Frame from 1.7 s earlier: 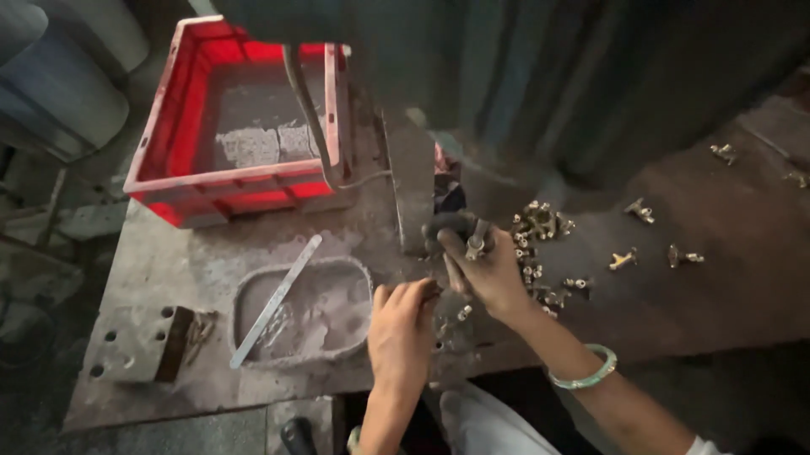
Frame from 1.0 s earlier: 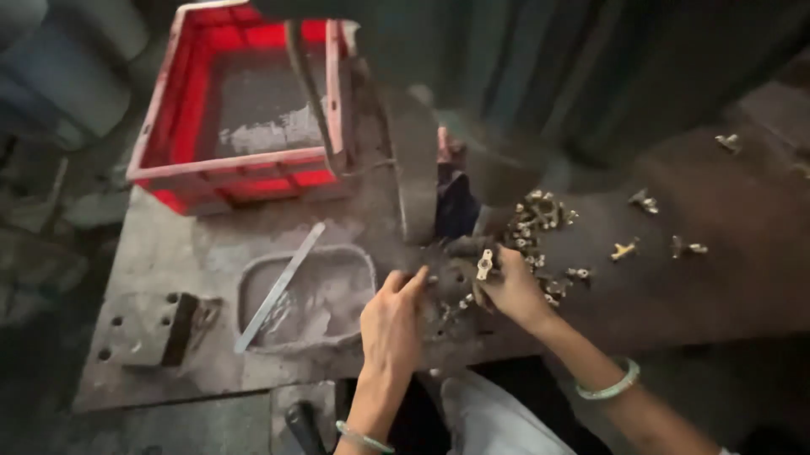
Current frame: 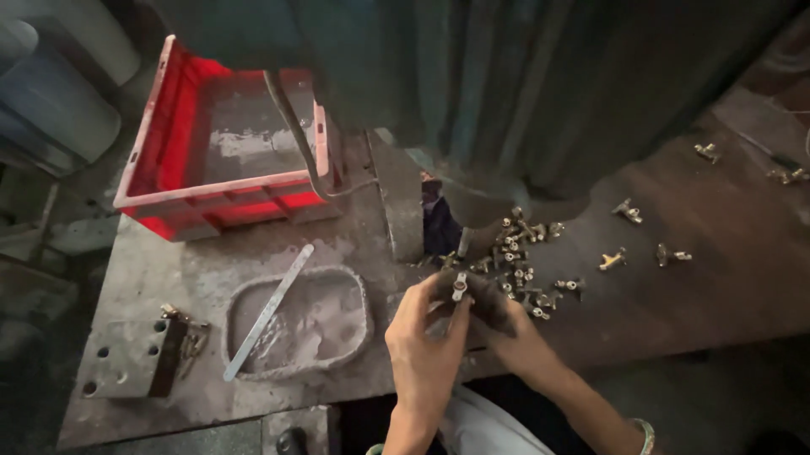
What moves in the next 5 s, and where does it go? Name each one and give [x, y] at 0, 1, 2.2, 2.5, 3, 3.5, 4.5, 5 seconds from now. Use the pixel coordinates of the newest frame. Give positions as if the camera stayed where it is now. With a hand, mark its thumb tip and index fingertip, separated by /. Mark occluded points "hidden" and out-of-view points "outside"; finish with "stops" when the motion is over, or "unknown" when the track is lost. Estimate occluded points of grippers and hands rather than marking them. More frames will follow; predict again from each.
brass valve fitting: [459, 287] [458, 269] [464, 264] [455, 241] [473, 238] stops
dark cloth pad: [482, 294] [456, 254] [448, 248] [437, 234] [446, 232] [437, 235] [443, 228] [435, 240]
left hand: [465, 297]/[447, 271] [171, 319]/[162, 308] [355, 336]/[354, 307] [425, 384]/[428, 360] [506, 365]/[506, 325] [524, 237]/[525, 223] [520, 297]/[511, 279] [493, 340]/[505, 333]
right hand: [470, 315]/[461, 283] [443, 267]/[447, 270] [434, 262]/[435, 261] [427, 241]/[433, 247] [435, 238]/[450, 252] [427, 243]/[441, 260] [431, 238]/[446, 257] [430, 255]/[425, 253]

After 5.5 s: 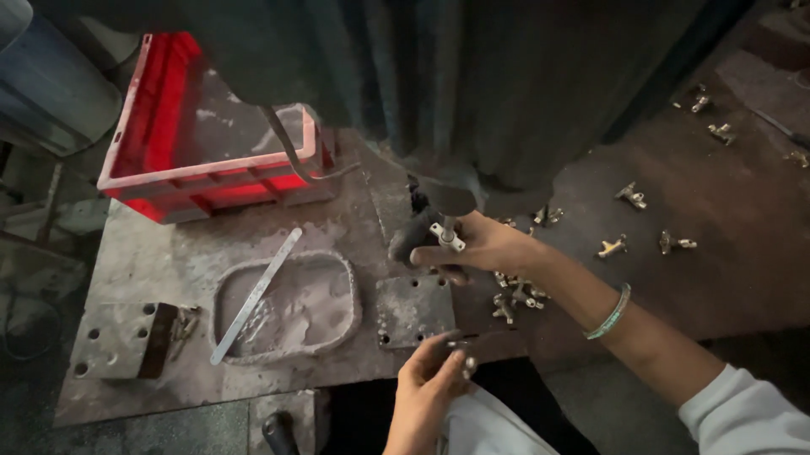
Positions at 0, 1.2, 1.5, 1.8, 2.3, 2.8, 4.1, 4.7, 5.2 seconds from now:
brass valve fitting: [467, 363] [402, 321] [402, 321] [402, 321] [402, 321] [402, 321] [402, 321] [402, 321] hidden
brass valve fitting: hidden hidden hidden hidden [339, 297] [385, 357] hidden [391, 324] [392, 300]
dark cloth pad: [416, 235] [421, 236] [426, 222] stops
left hand: [458, 352]/[459, 335] [491, 296]/[493, 273] [347, 314]/[348, 296] [326, 297]/[325, 284] [333, 309]/[334, 299] [397, 361]/[388, 349] [383, 316]/[391, 289] [383, 327]/[373, 300] [389, 286]/[367, 241]
right hand: [412, 261]/[425, 257] [411, 261]/[423, 264] [412, 228]/[416, 236] [408, 229]/[411, 237] [408, 230]/[409, 236] [407, 228]/[407, 232] [410, 221]/[409, 228] [413, 221]/[408, 227] [419, 244]/[420, 235]

